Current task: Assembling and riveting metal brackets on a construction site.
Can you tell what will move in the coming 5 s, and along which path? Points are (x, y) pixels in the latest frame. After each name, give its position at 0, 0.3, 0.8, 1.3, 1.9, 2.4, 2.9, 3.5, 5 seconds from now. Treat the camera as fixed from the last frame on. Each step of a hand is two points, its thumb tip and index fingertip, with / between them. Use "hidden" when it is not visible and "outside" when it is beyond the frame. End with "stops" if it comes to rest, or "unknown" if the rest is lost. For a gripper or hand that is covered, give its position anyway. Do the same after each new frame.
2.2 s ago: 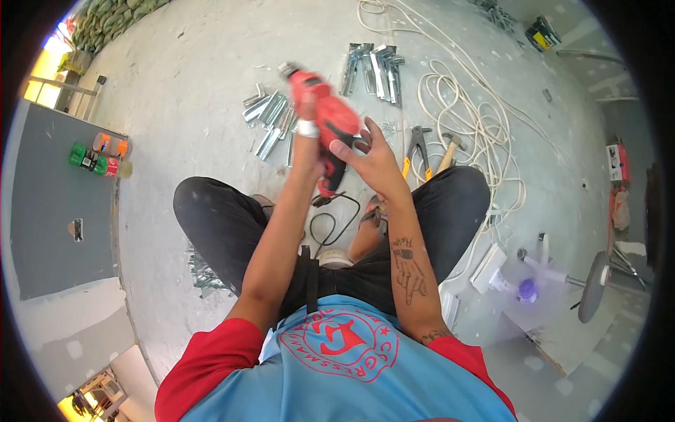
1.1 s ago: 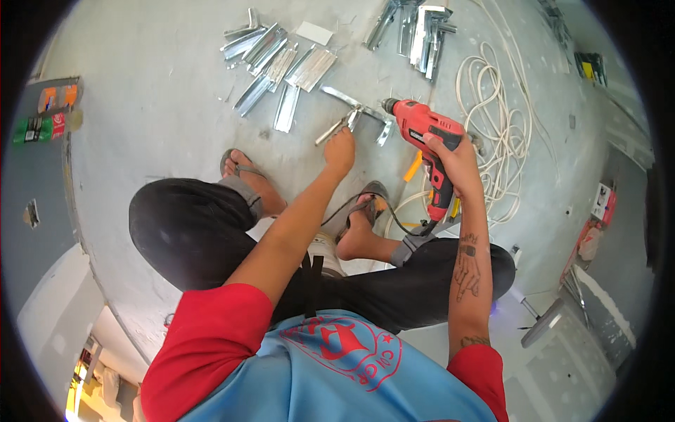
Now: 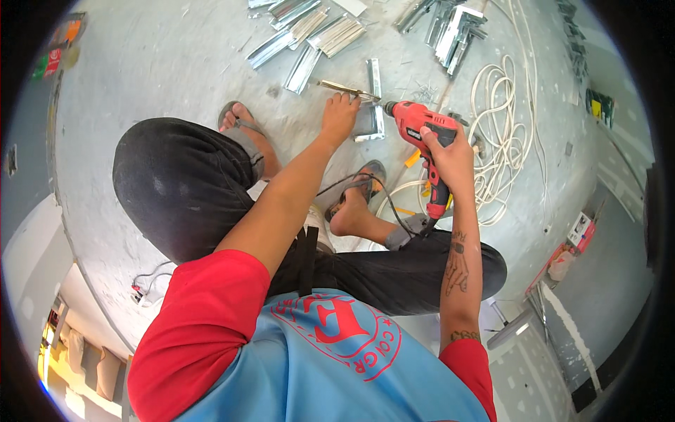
red electric drill: (424, 126) (424, 124) (423, 121) (421, 119) (420, 119) (421, 120) (415, 114) (419, 114) (474, 132)
right hand: (424, 128)/(442, 124) (424, 125)/(442, 121) (422, 132)/(439, 120) (422, 124)/(437, 120) (423, 124)/(437, 120) (423, 126)/(437, 123) (414, 124)/(431, 111) (421, 127)/(436, 116) (470, 156)/(482, 136)

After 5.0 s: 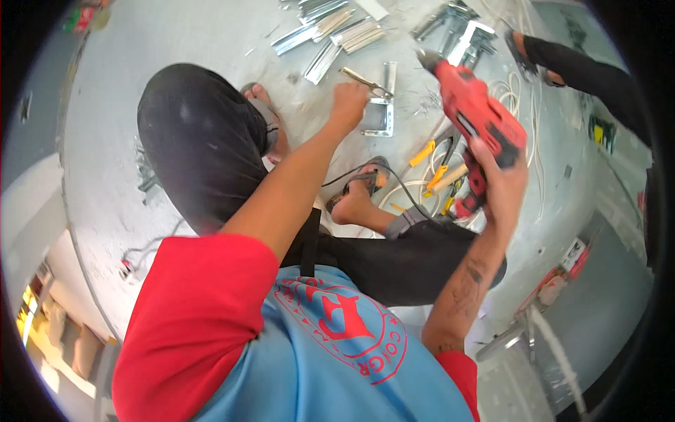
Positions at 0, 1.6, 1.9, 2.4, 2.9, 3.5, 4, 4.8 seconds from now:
red electric drill: (477, 112) (292, 93) stops
yellow-handled rivet gun: (439, 143) (434, 112) (468, 108) (387, 75) (447, 54) (494, 47) (454, 131) (466, 155)
F-shaped metal bracket assembly: (386, 101) (414, 112) stops
small blind rivet: hidden hidden hidden hidden hidden (481, 80) (532, 159) (530, 167)
left hand: (364, 95)/(361, 88) (424, 71)/(406, 60) (456, 87)/(444, 53) (379, 75)/(358, 80) (419, 62)/(387, 70) (446, 43)/(397, 26) (434, 103)/(391, 124) (445, 127)/(398, 150)
right hand: (473, 135)/(484, 123) (447, 112)/(446, 111) (460, 118)/(461, 111) (406, 96)/(407, 92) (421, 106)/(423, 108) (493, 87)/(488, 82) (549, 174)/(542, 172) (538, 173)/(541, 177)

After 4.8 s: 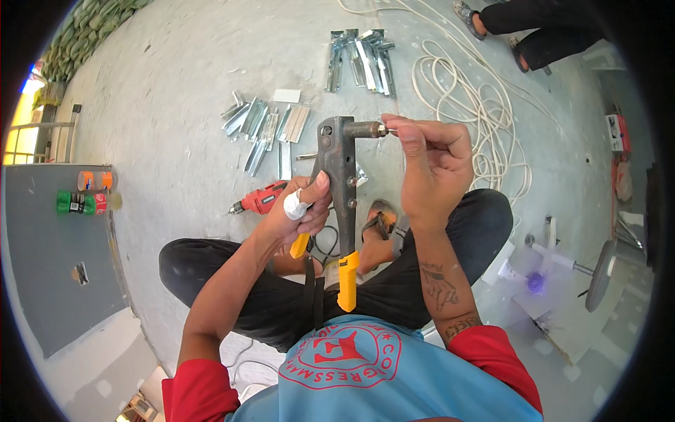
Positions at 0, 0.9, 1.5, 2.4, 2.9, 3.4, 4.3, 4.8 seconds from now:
yellow-handled rivet gun: (337, 177) (326, 127) (374, 131) (370, 184) (367, 188) (364, 187) (373, 185) (364, 180)
small blind rivet: (391, 130) (354, 59) hidden hidden hidden hidden hidden hidden
left hand: (319, 170)/(310, 209) (308, 139)/(322, 148) (353, 123)/(353, 143) (366, 191)/(368, 208) (364, 192)/(371, 206) (368, 200)/(377, 207) (367, 191)/(379, 203) (364, 190)/(375, 197)
right hand: (403, 126)/(416, 124) (344, 144)/(338, 170) (407, 87)/(376, 82) (357, 165)/(363, 165) (354, 168)/(362, 168) (351, 179)/(360, 191) (361, 169)/(376, 182) (351, 179)/(369, 191)

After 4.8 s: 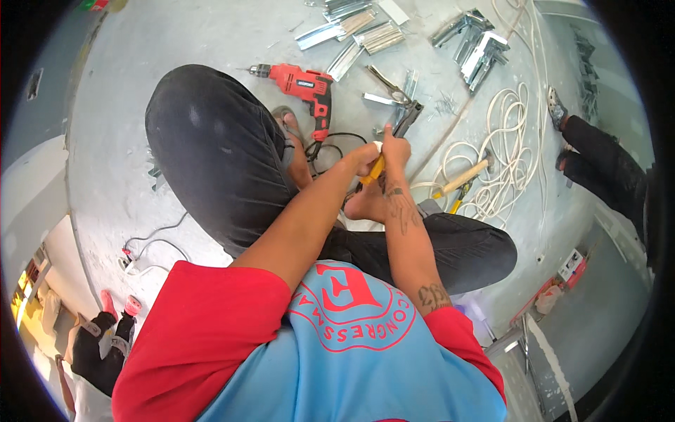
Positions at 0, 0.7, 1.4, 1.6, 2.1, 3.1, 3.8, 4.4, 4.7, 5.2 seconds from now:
yellow-handled rivet gun: (397, 132) (401, 126) (400, 130) (405, 132) (411, 129) (409, 131) (399, 129) (434, 146) (444, 143) (454, 137)
left hand: (389, 139)/(395, 153) (391, 136)/(397, 151) (385, 135)/(387, 151) (393, 144)/(396, 156) (387, 133)/(387, 152) (385, 135)/(382, 153) (381, 134)/(390, 150) (400, 138)/(392, 158) (402, 133)/(392, 148) (368, 107)/(354, 111)
right hand: (388, 122)/(391, 143) (390, 118)/(385, 135) (394, 117)/(385, 132) (396, 120)/(389, 136) (428, 111)/(410, 129) (431, 114)/(406, 132) (385, 117)/(386, 137) (433, 138)/(429, 153) (450, 137)/(443, 147) (436, 124)/(447, 131)

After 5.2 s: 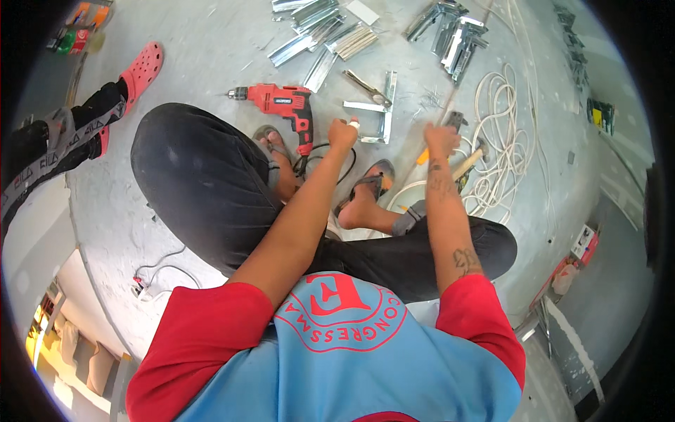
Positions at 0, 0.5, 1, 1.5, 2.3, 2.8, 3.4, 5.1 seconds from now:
yellow-handled rivet gun: (445, 137) (453, 156) stops
F-shaped metal bracket assembly: (383, 109) (397, 112) (436, 129) (435, 170) (452, 294) (433, 243) (427, 278) (381, 209)
locking C-clamp pliers: (368, 89) (380, 86) (414, 100) (400, 98) (492, 212) (468, 192) (489, 236) (436, 247)
left hand: (358, 116)/(345, 121) (334, 82)/(332, 90) (335, 68)/(349, 90) (368, 56)/(401, 73) (438, 119)/(447, 155) (440, 156)/(420, 160) (428, 148)/(418, 175) (365, 181)/(363, 162)
right hand: (429, 124)/(441, 130) (402, 117)/(413, 123) (434, 128)/(426, 124) (431, 151)/(419, 156) (488, 155)/(481, 144) (472, 140)/(465, 136) (485, 178)/(488, 177) (440, 231)/(437, 226)

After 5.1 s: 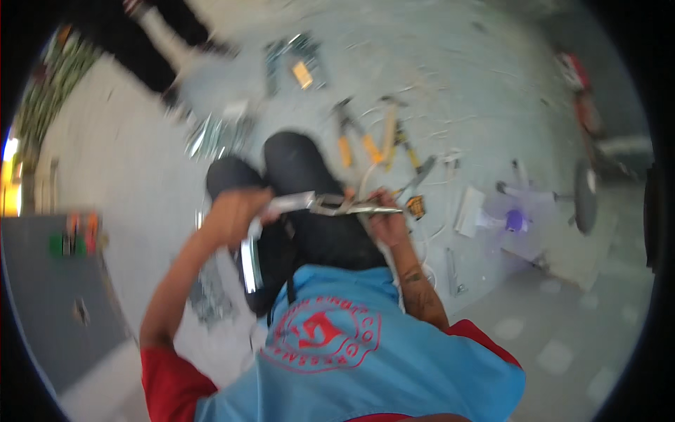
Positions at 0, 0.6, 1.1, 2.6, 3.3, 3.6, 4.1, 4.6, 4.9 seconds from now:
F-shaped metal bracket assembly: (264, 219) (235, 203) (230, 202) (252, 136) (232, 163) (221, 162) (223, 159) (217, 163) (226, 162)
locking C-clamp pliers: (356, 207) (353, 230) (354, 216) (323, 117) (342, 59) (340, 132) (275, 185) (288, 185) (361, 176)
left hand: (272, 215)/(264, 205) (281, 215)/(269, 186) (245, 237)/(224, 225) (266, 192)/(269, 187) (226, 174)/(246, 193) (219, 175)/(238, 189) (232, 179)/(236, 185) (217, 176)/(238, 184) (228, 180)/(244, 187)
right hand: (388, 194)/(380, 193) (373, 236)/(369, 216) (350, 236)/(360, 209) (311, 175)/(293, 129) (340, 77)/(319, 78) (344, 156)/(329, 160) (274, 206)/(277, 213) (282, 198)/(275, 191) (357, 179)/(327, 176)

